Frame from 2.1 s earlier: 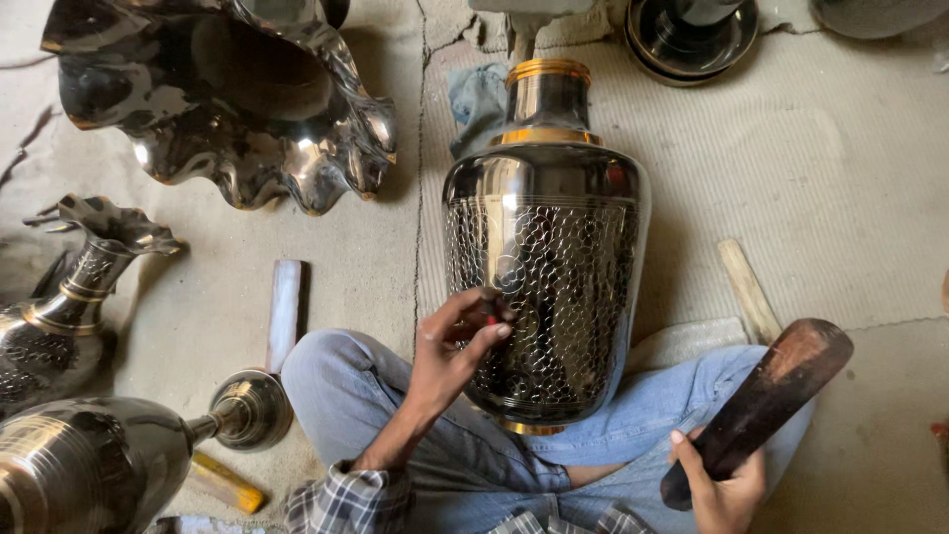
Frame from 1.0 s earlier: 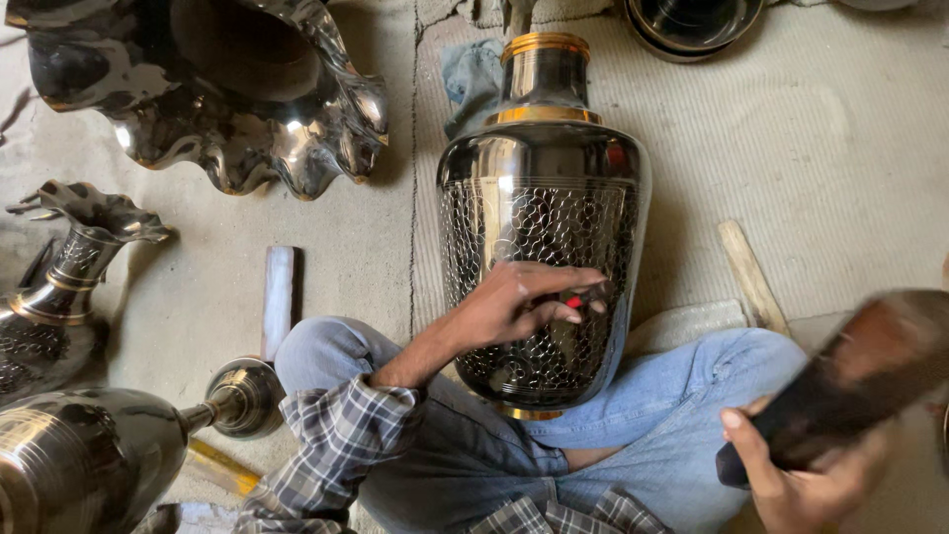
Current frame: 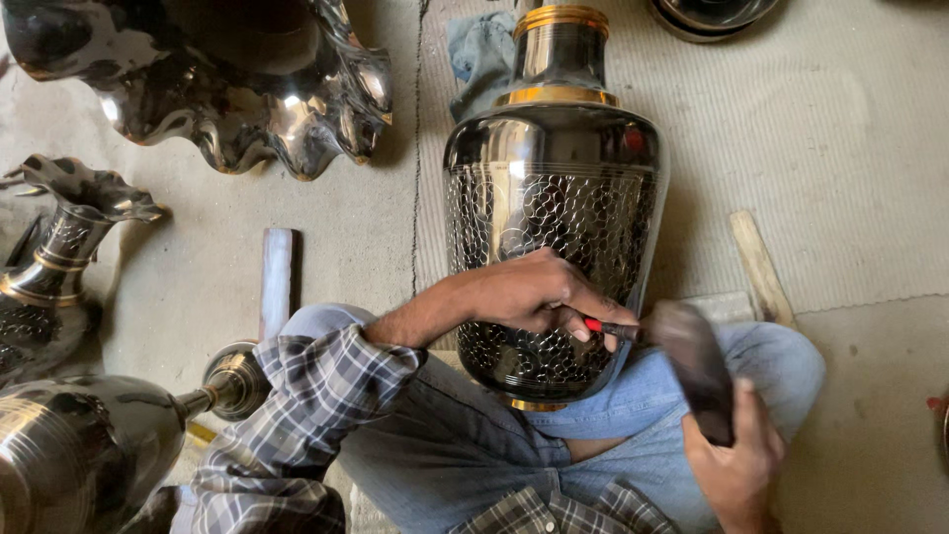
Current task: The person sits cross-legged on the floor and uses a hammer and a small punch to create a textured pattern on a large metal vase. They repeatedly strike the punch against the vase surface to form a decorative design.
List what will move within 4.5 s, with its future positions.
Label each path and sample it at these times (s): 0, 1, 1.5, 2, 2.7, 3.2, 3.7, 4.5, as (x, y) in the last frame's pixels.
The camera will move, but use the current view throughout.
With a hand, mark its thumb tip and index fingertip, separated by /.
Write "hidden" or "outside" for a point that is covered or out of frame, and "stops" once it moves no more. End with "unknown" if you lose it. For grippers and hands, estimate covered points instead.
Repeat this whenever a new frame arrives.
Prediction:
dark wooden mallet stick: (697, 371) (813, 404) (747, 353) (692, 303) (678, 272) (774, 274) (746, 322) (709, 373)
small red and black metal punch: (608, 328) (617, 320) (612, 311) (541, 272) (564, 284) (577, 273) (605, 295) (622, 323)
left hand: (584, 338)/(634, 319) (592, 331)/(648, 312) (594, 324)/(643, 299) (552, 291)/(542, 246) (567, 294)/(567, 257) (574, 296)/(588, 245) (589, 307)/(628, 278) (594, 325)/(660, 318)
right hand: (692, 407)/(742, 375) (715, 419)/(803, 398) (713, 400)/(757, 353) (728, 354)/(725, 283) (782, 328)/(709, 248) (777, 340)/(801, 290) (730, 379)/(774, 318) (716, 415)/(770, 390)

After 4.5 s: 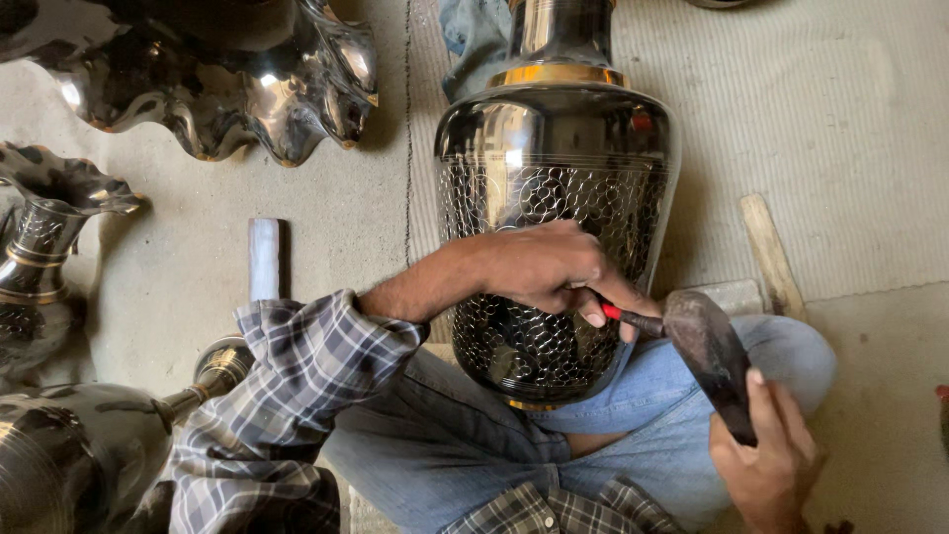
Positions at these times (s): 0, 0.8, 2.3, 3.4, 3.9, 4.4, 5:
dark wooden mallet stick: (713, 363) (714, 253) (883, 153) (793, 359) (728, 354) (735, 280) (755, 168)
small red and black metal punch: (626, 317) (579, 265) (548, 255) (637, 307) (630, 306) (602, 267) (559, 261)
left hand: (596, 319)/(666, 313) (573, 276)/(584, 229) (560, 268)/(549, 228) (598, 302)/(670, 302) (594, 308)/(659, 297) (587, 280)/(617, 244) (564, 273)/(559, 229)
right hand: (719, 404)/(776, 382) (751, 329)/(765, 221) (781, 276)/(819, 186) (729, 404)/(833, 361) (743, 391)/(812, 369) (754, 343)/(780, 265) (780, 277)/(808, 167)

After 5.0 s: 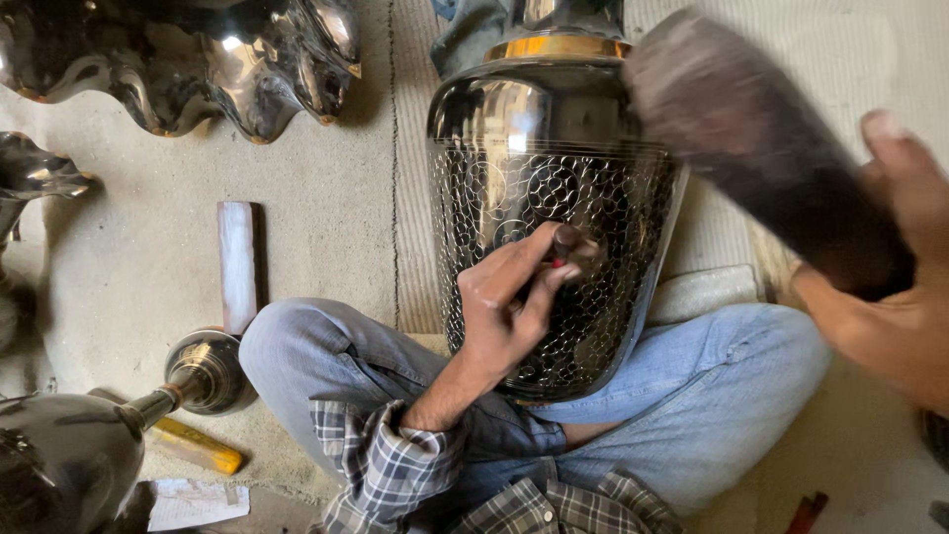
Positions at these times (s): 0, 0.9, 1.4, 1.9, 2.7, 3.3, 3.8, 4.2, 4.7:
dark wooden mallet stick: (771, 156) (875, 117) (740, 228) (832, 333) (735, 266) (676, 221) (709, 147) (683, 188) (708, 191)
small red and black metal punch: (560, 252) (535, 244) (600, 251) (643, 293) (609, 253) (551, 251) (513, 258) (527, 245) (550, 237)
left hand: (565, 265)/(563, 219) (554, 253)/(534, 221) (599, 266)/(619, 220) (616, 294)/(680, 284) (589, 260)/(622, 233) (565, 257)/(551, 211) (553, 260)/(507, 236) (549, 257)/(499, 223) (565, 249)/(551, 210)
right hand: (789, 270)/(830, 157) (797, 258)/(782, 154) (783, 302)/(819, 195) (765, 379)/(837, 344) (784, 324)/(829, 245) (791, 270)/(728, 169) (817, 184)/(740, 113) (807, 197)/(713, 170) (829, 234)/(764, 166)

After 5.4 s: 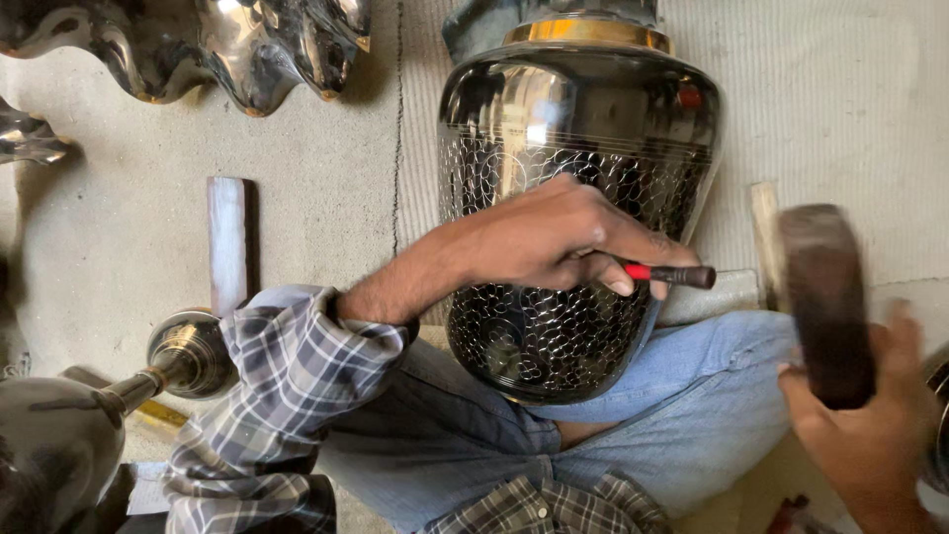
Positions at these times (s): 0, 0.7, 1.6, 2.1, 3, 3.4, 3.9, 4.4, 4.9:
dark wooden mallet stick: (826, 306) (789, 289) (719, 208) (839, 105) (689, 226) (679, 223) (758, 198) (657, 372) (667, 345)
small red and black metal punch: (660, 274) (600, 221) (581, 236) (554, 250) (549, 265) (544, 262) (406, 195) (383, 176) (388, 175)
left hand: (623, 270)/(686, 261) (599, 251)/(613, 193) (583, 244)/(582, 198) (574, 255)/(560, 215) (575, 261)/(561, 240) (567, 259)/(548, 245) (424, 192)/(385, 165) (396, 146)/(344, 116) (399, 140)/(343, 101)
right hand: (786, 372)/(858, 329) (796, 341)/(857, 291) (821, 264)/(786, 171) (853, 230)/(799, 154) (831, 243)/(741, 197) (789, 242)/(728, 212) (811, 271)/(843, 155) (641, 371)/(679, 301) (693, 367)/(672, 298)

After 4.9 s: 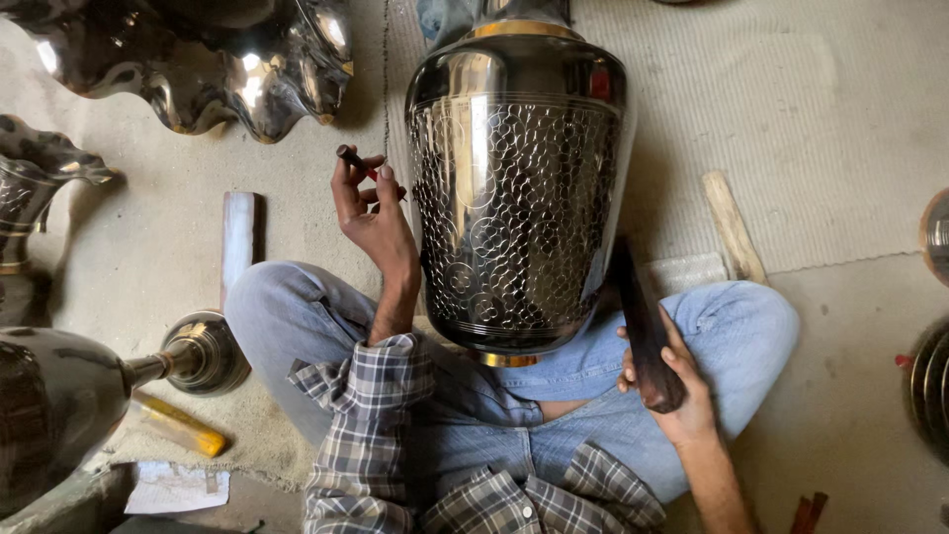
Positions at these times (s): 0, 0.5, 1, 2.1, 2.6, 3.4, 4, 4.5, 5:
dark wooden mallet stick: (644, 326) (633, 324) (627, 326) (778, 275) (798, 243) (799, 52) (730, 209) (847, 273) (804, 282)
small red and black metal punch: (369, 171) (367, 155) (363, 210) (483, 257) (510, 213) (500, 243) (551, 238) (596, 276) (574, 226)
left hand: (377, 139)/(330, 110) (380, 125)/(332, 89) (384, 209)/(347, 176) (504, 266)/(474, 228) (528, 230)/(494, 183) (527, 251)/(480, 220) (556, 256)/(550, 210) (582, 289)/(621, 253) (571, 249)/(582, 205)
right hand: (667, 339)/(645, 285) (660, 347)/(640, 291) (652, 355)/(634, 296) (696, 374)/(722, 299) (714, 342)/(733, 318) (796, 211)/(780, 120) (829, 263)/(769, 189) (794, 335)/(815, 273) (758, 334)/(797, 278)

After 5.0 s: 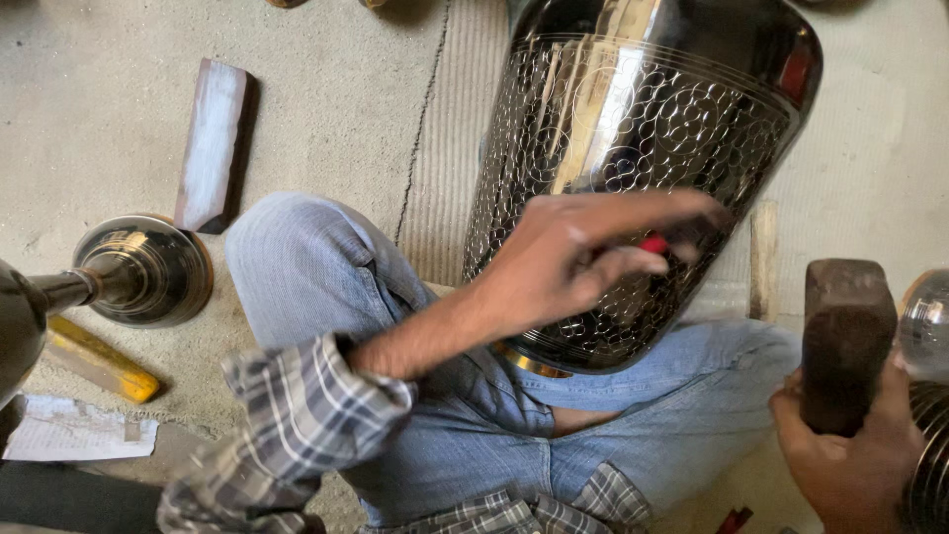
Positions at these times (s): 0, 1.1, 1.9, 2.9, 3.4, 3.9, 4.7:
dark wooden mallet stick: (845, 346) (768, 237) (786, 230) (868, 192) (754, 237) (759, 181) (810, 225)
small red and black metal punch: (670, 239) (605, 243) (612, 244) (629, 255) (613, 252) (590, 240) (613, 252)
left hand: (654, 262)/(693, 219) (617, 256)/(615, 201) (611, 257)/(619, 203) (622, 273)/(640, 224) (612, 266)/(622, 211) (596, 259)/(586, 206) (615, 274)/(618, 218)
right hand: (776, 380)/(842, 341) (876, 287)/(832, 217) (861, 299)/(875, 211) (839, 309)/(830, 232) (837, 305)/(822, 209) (834, 259)/(769, 174) (882, 301)/(860, 205)

